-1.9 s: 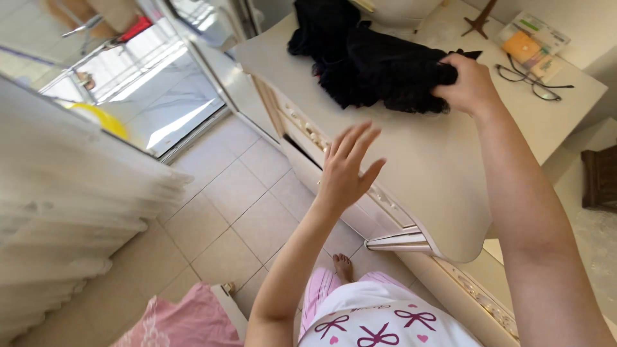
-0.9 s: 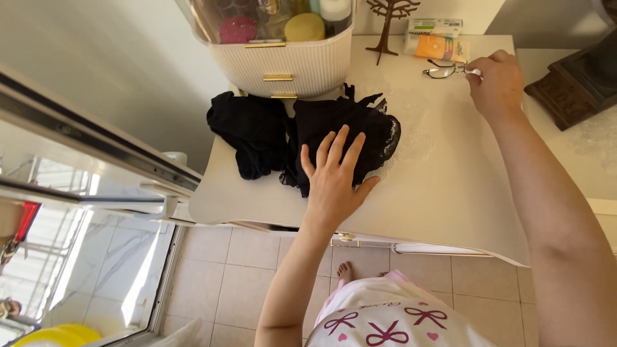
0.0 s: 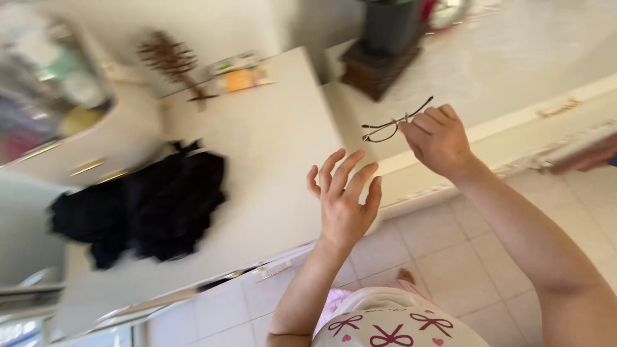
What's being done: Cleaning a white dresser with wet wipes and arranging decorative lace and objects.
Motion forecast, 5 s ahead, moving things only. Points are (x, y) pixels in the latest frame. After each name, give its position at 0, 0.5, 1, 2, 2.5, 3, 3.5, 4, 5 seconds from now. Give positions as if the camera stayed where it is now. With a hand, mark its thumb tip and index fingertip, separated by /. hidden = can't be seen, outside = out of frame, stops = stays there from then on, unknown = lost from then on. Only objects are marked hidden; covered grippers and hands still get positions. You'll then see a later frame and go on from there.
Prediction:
dark-framed eyeglasses: (397, 125) (576, 102) (541, 38) (517, 33) stops
left hand: (376, 177)/(375, 168) (542, 154)/(545, 140) (543, 106)/(523, 74) outside outside outside outside outside outside
right hand: (406, 130)/(402, 127) (571, 113)/(570, 108) (544, 45)/(542, 42) outside outside outside outside outside outside

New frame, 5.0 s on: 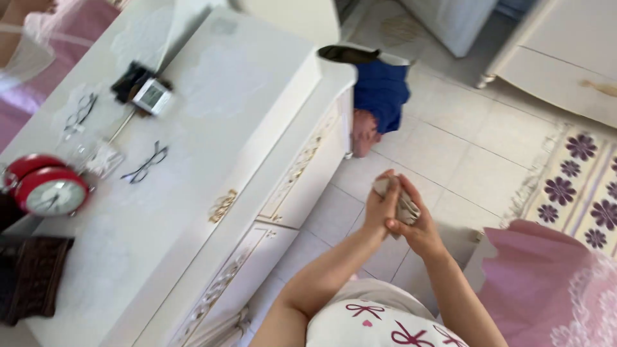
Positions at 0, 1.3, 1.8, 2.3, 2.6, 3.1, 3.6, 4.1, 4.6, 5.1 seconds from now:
beige cloth: (400, 200) (234, 39) hidden hidden hidden hidden hidden hidden hidden hidden
left hand: (400, 183)/(398, 176) (317, 81)/(317, 79) (469, 142)/(472, 141) (566, 339)/(581, 336) outside outside outside outside outside outside
right hand: (389, 224)/(402, 180) (301, 46)/(301, 27) (493, 202)/(502, 199) outside outside outside outside outside outside outside

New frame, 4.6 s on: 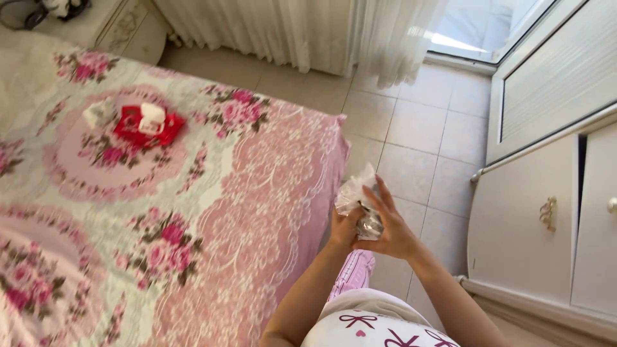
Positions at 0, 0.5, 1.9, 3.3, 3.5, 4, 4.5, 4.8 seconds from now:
clear plastic bag of used wipes: (361, 204) (390, 49) (140, 83) (65, 83) (68, 58) (88, 67) (118, 99) (81, 66)
crumpled white wipe: (98, 114) (98, 114) (98, 114) (69, 60) (78, 68) (120, 84) (139, 108) hidden
left hand: (361, 207)/(359, 193) (390, 76)/(388, 69) (165, 102)/(165, 112) (126, 79)/(117, 111) (120, 68)/(113, 108) (130, 68)/(122, 104) (151, 120)/(151, 128) (125, 104)/(125, 113)
right hand: (355, 246)/(370, 184) (385, 89)/(386, 48) (142, 83)/(119, 72) (90, 63)/(75, 64) (95, 70)/(82, 73) (130, 80)/(120, 93) (91, 70)/(72, 85) (116, 65)/(82, 88)

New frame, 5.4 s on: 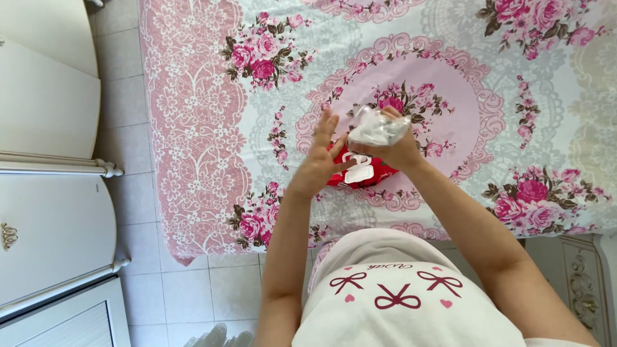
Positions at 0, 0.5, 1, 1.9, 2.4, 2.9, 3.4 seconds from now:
clear plastic bag of used wipes: (378, 129) (312, 180) (358, 194) (345, 202) (335, 217) (311, 259) (165, 328)
red wet wipes pack: (361, 168) (361, 168) (353, 144) (357, 127) (346, 169) (222, 256) outside
left hand: (321, 159)/(327, 110) (304, 167)/(304, 166) (355, 175)/(345, 170) (341, 184)/(341, 170) (328, 205)/(325, 182) (291, 249)/(290, 229) (144, 327)/(149, 301)
right hand: (352, 150)/(356, 122) (365, 162)/(361, 153) (369, 182)/(362, 165) (368, 180)/(371, 156) (367, 177)/(360, 151) (313, 211)/(308, 202) (178, 273)/(177, 267)

